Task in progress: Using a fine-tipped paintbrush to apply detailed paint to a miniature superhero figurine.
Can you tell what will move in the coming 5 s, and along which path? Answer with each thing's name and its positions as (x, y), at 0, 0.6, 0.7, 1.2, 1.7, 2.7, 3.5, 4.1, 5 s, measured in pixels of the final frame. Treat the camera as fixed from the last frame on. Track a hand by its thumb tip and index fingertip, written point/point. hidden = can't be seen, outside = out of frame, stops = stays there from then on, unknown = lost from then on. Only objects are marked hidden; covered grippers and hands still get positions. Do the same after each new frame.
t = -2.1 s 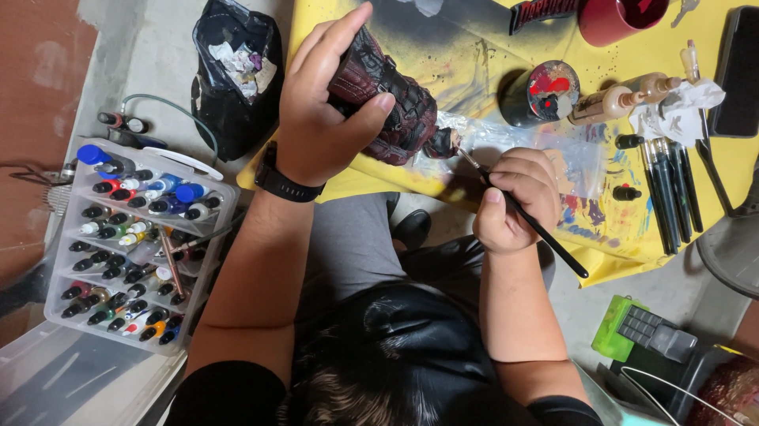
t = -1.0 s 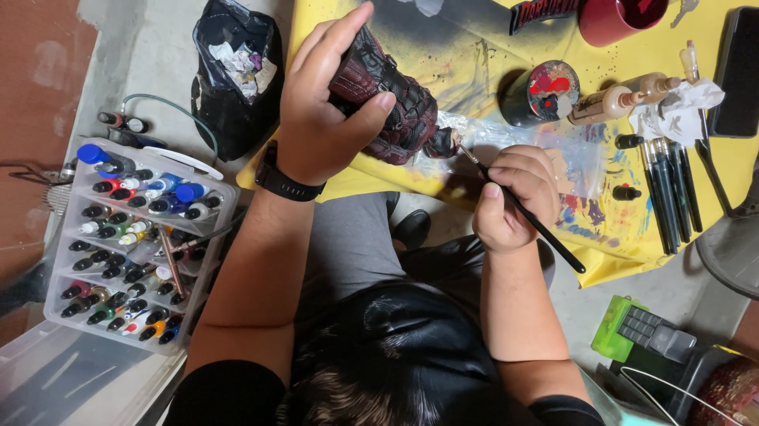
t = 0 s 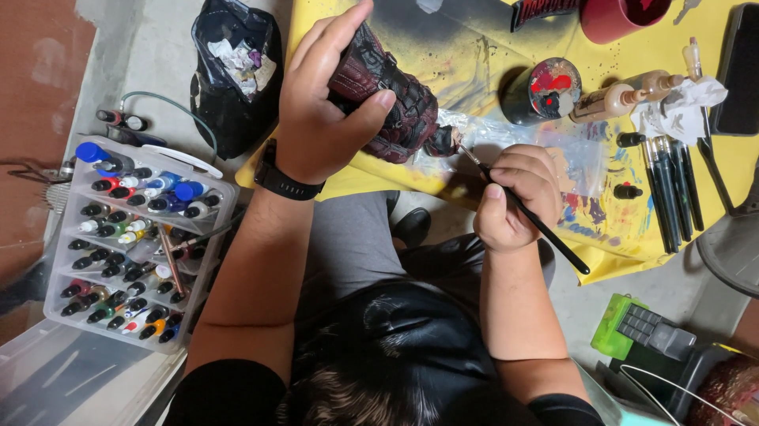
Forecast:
black fine-tipped paintbrush: (523, 209) (523, 208) (523, 208) (523, 207) (538, 209) (521, 209) stops
left hand: (381, 93)/(366, 9) (381, 91)/(367, 8) (381, 91)/(367, 10) (381, 92)/(366, 11) (384, 98)/(364, 13) (385, 111)/(366, 20) stops
right hand: (495, 184)/(499, 177) (495, 183)/(499, 176) (495, 182)/(497, 175) (495, 180)/(498, 174) (514, 186)/(514, 180) (495, 185)/(497, 178) stops

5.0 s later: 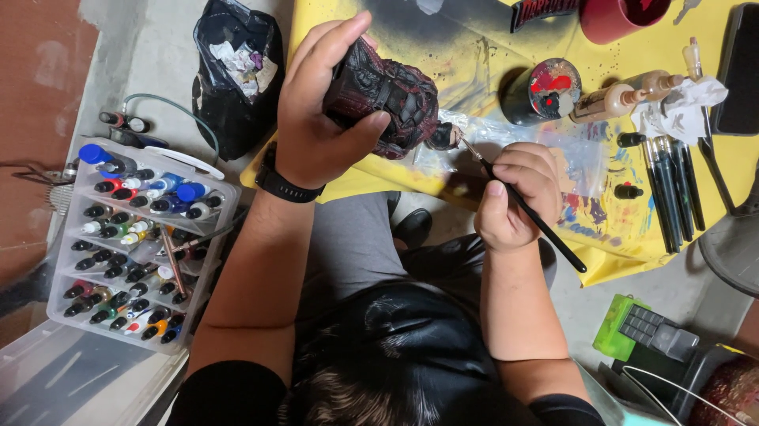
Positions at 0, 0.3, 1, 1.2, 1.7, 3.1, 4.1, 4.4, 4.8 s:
dark red superhero figurine: (391, 102) (391, 102) (391, 101) (391, 101) (390, 107) (471, 189) (471, 236) (470, 229) (494, 218)
black fine-tipped paintbrush: (523, 205) (523, 205) (524, 203) (524, 203) (542, 207) (545, 206) (620, 307) (599, 348) (547, 352)
left hand: (385, 110)/(364, 21) (385, 109)/(365, 20) (385, 111)/(365, 20) (384, 110)/(365, 21) (367, 107)/(350, 24) (408, 266)/(397, 184) (465, 278)/(457, 201) (468, 268)/(467, 189) (499, 278)/(488, 234)
right hand: (496, 181)/(499, 173) (498, 182)/(499, 175) (498, 177)/(499, 171) (498, 179)/(499, 172) (518, 187)/(517, 179) (505, 191)/(532, 155) (624, 268)/(606, 205) (566, 321)/(572, 286) (515, 317)/(531, 303)

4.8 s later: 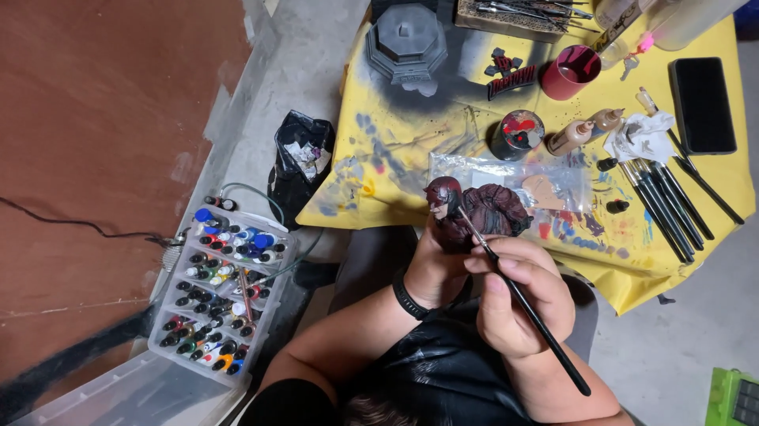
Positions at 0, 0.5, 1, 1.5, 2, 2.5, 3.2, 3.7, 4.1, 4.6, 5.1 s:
black fine-tipped paintbrush: (522, 301) (529, 318) (522, 322) (528, 311) (556, 293) (552, 290) (549, 287) (548, 288) (540, 286) (550, 286) (572, 270)
left hand: (488, 259)/(477, 230) (499, 267)/(484, 229) (515, 258)/(484, 205) (508, 260)/(477, 206) (512, 252)/(469, 206) (508, 250)/(464, 206) (504, 251)/(462, 205) (504, 247)/(462, 203) (507, 246)/(465, 204) (507, 242)/(466, 202) (512, 252)/(472, 205)
right hand: (495, 278)/(503, 262) (491, 283)/(499, 274) (479, 284)/(485, 273) (486, 271)/(493, 263) (516, 264)/(519, 261) (510, 258)/(515, 255) (509, 257)/(513, 252) (507, 260)/(511, 255) (500, 255)/(505, 251) (510, 253)/(514, 249) (534, 245)/(535, 241)

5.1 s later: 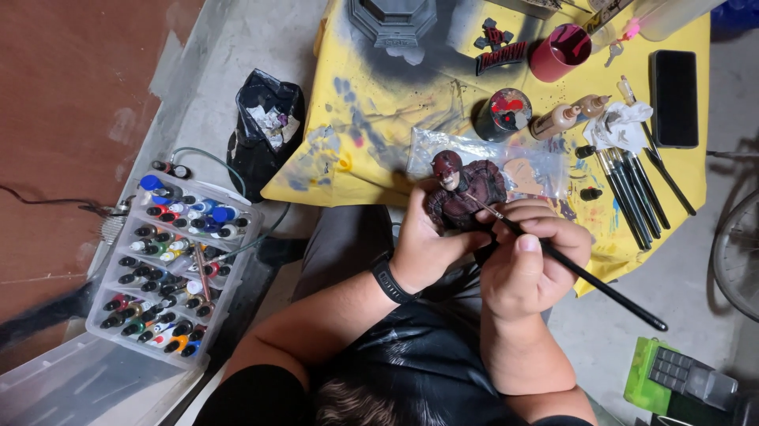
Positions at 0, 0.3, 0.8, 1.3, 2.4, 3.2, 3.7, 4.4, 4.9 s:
dark red superhero figurine: (465, 195) (468, 209) (458, 218) (456, 223) (450, 213) stops
black fine-tipped paintbrush: (563, 260) (580, 255) (580, 243) (569, 238) (547, 251) (547, 250) (548, 250) (541, 253) (532, 242)
left hand: (495, 238)/(456, 187) (464, 232)/(457, 188) (469, 239)/(461, 183) (465, 234)/(455, 178) (470, 235)/(437, 176) (472, 236)/(438, 178) (473, 235)/(438, 179) (455, 219)/(436, 176) (469, 229)/(438, 181)
right hand: (526, 233)/(527, 229) (546, 236)/(544, 227) (548, 230)/(547, 221) (552, 226)/(549, 217) (512, 218)/(516, 215) (513, 216)/(515, 215) (515, 217)/(519, 215) (508, 223)/(514, 219) (501, 217)/(505, 214)

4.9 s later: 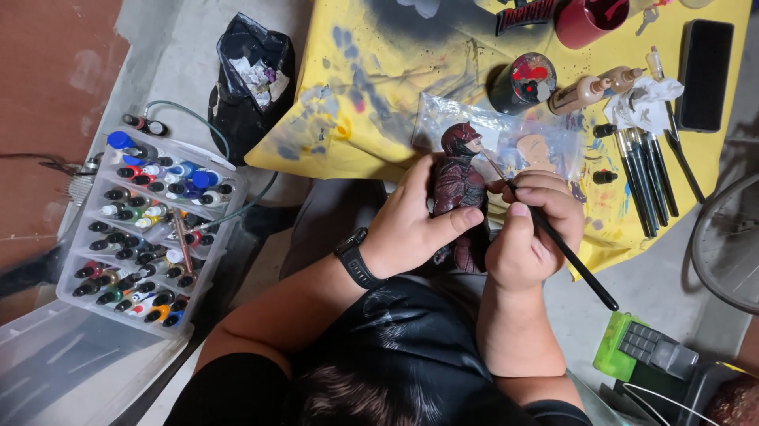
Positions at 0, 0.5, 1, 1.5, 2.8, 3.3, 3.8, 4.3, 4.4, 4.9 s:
dark red superhero figurine: (459, 192) (459, 192) (460, 191) (460, 192) (430, 193) (441, 200) (451, 210) (462, 215) (461, 214) (452, 216)
black fine-tipped paintbrush: (549, 231) (549, 229) (549, 228) (548, 230) (612, 211) (596, 224) (615, 255) (566, 272) (565, 277) (558, 286)
left hand: (483, 214)/(449, 156) (481, 212)/(448, 157) (481, 211)/(449, 156) (481, 214)/(446, 156) (436, 192)/(417, 149) (452, 207)/(426, 153) (463, 234)/(431, 165) (472, 261)/(451, 165) (472, 262)/(450, 164) (468, 266)/(445, 167)
right hand: (518, 201)/(522, 198) (517, 195)/(520, 193) (517, 196)/(521, 193) (514, 197)/(517, 195) (586, 187)/(590, 183) (573, 200)/(574, 198) (587, 224)/(594, 219) (532, 249)/(545, 242) (529, 248)/(542, 243) (519, 251)/(527, 247)

